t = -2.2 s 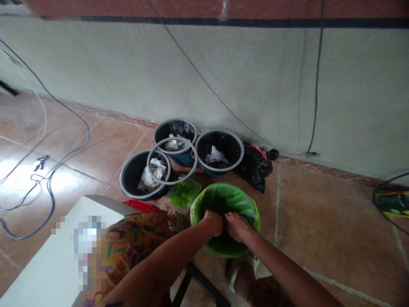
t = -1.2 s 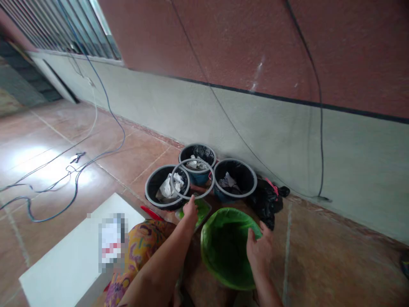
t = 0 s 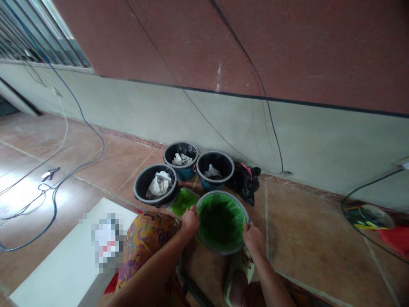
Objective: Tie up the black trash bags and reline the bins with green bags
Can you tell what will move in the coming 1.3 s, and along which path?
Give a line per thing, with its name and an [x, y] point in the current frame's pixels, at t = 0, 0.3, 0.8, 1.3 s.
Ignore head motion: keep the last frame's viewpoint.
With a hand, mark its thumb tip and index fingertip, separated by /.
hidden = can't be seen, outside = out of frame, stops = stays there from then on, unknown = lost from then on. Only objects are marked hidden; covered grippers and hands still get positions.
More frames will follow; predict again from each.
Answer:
left hand: [196, 214]/[196, 209] [197, 214]/[197, 211] [197, 215]/[197, 210] [214, 206]/[216, 191]
right hand: [247, 224]/[249, 227] [246, 224]/[248, 228] [246, 224]/[247, 228] [230, 204]/[229, 193]

